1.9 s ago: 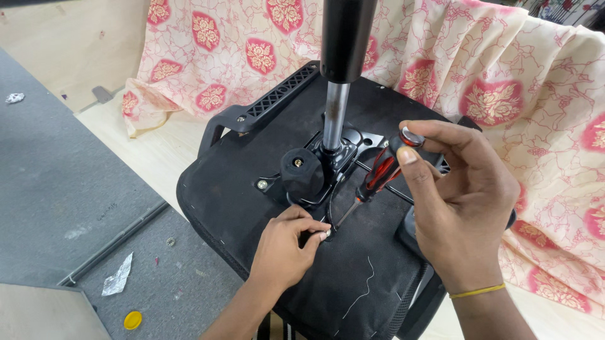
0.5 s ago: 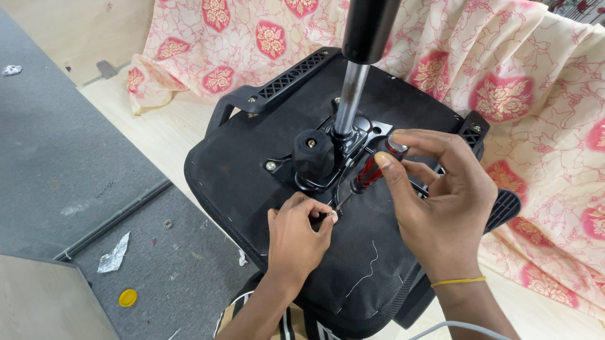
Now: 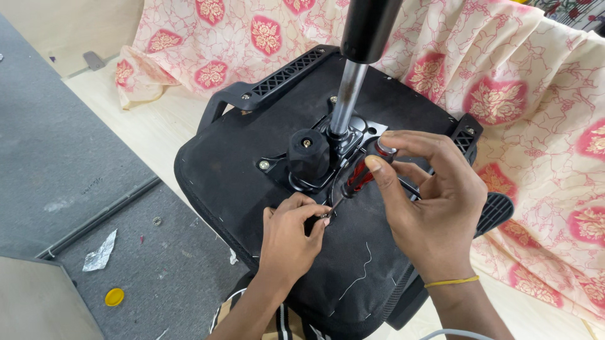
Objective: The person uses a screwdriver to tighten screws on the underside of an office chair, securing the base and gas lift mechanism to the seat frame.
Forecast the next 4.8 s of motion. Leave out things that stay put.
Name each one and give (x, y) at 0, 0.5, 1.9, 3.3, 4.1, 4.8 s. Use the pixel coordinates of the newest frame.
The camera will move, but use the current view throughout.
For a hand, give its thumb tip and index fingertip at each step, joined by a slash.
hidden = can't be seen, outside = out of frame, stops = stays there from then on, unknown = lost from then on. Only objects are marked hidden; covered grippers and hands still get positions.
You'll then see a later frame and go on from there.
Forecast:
red and black screwdriver: (356, 179) (355, 179) (343, 182) (347, 178) stops
left hand: (328, 221)/(330, 212) (327, 220)/(329, 213) (289, 175)/(294, 165) (317, 172)/(306, 165) (316, 171)/(305, 166) (316, 161)/(319, 149)
right hand: (374, 161)/(387, 140) (373, 164)/(383, 142) (347, 168)/(350, 138) (365, 153)/(352, 130) (368, 159)/(346, 136) (352, 161)/(341, 131)

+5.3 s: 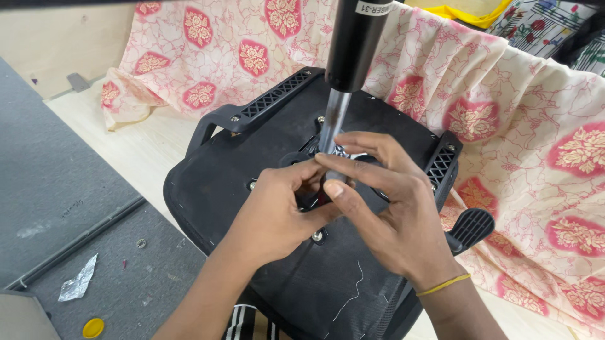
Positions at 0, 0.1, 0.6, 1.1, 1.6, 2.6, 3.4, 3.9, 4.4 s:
red and black screwdriver: (327, 194) (327, 191) (329, 190) (340, 199) (338, 204) (369, 203) (386, 218) (388, 216) (389, 214)
left hand: (341, 208)/(337, 181) (347, 195)/(320, 179) (346, 198)/(348, 165) (360, 209)/(339, 177) (348, 226)/(325, 195) (316, 239)/(311, 235) (313, 237)/(324, 230) (311, 240)/(313, 235) (319, 242)/(311, 237)
right hand: (335, 189)/(328, 157) (329, 181)/(326, 150) (332, 170)/(337, 135) (336, 180)/(338, 142) (328, 191)/(332, 165) (387, 164)/(390, 146) (404, 179)/(404, 167) (413, 180)/(427, 155) (413, 178)/(429, 152)

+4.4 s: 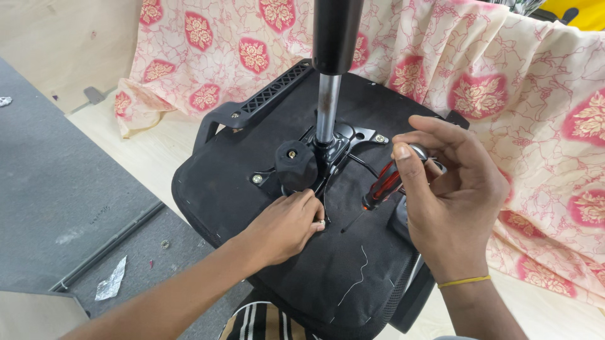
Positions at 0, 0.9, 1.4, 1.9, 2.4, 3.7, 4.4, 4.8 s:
red and black screwdriver: (382, 187) (386, 184) (383, 186) (381, 188) (390, 188) (388, 192) (387, 244) (384, 242)
left hand: (323, 225)/(315, 221) (317, 224)/(322, 219) (324, 225)/(320, 216) (327, 219)/(313, 220) (320, 224)/(313, 220) (327, 222)/(312, 221) (317, 225)/(320, 215) (314, 210)/(308, 215)
right hand: (403, 149)/(417, 121) (405, 144)/(409, 133) (403, 145)/(406, 137) (402, 146)/(405, 137) (413, 147)/(416, 136) (423, 157)/(429, 126) (325, 231)/(330, 220) (317, 224)/(326, 218)

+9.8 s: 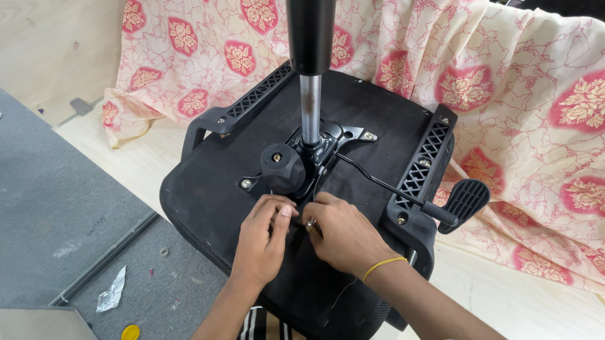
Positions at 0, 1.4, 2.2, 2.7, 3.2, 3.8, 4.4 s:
left hand: (290, 206)/(296, 212) (285, 206)/(292, 208) (286, 205)/(294, 208) (284, 204)/(294, 208) (284, 204)/(295, 211) (284, 205)/(296, 212) (264, 191)/(286, 204)

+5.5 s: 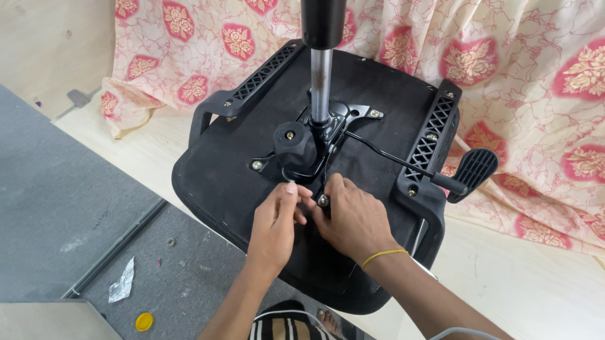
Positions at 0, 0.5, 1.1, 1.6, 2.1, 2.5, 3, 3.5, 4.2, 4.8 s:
red and black screwdriver: (383, 236) (380, 240) (372, 250) (372, 253) (363, 253) (366, 253) (371, 249) (376, 241) (378, 253) (374, 251)
left hand: (291, 185)/(312, 194) (314, 197)/(311, 202) (300, 196)/(303, 202) (301, 192)/(302, 198) (300, 192)/(299, 197) (305, 192)/(304, 197) (307, 191)/(306, 196) (306, 192)/(307, 196) (329, 203)/(332, 196) (332, 208)/(325, 199)
right hand: (319, 204)/(334, 196) (327, 205)/(336, 200) (311, 201)/(333, 207) (323, 204)/(337, 208) (311, 205)/(328, 214) (319, 205)/(333, 207) (321, 202)/(335, 209) (320, 204)/(332, 202) (346, 214)/(357, 205) (343, 214)/(355, 211)

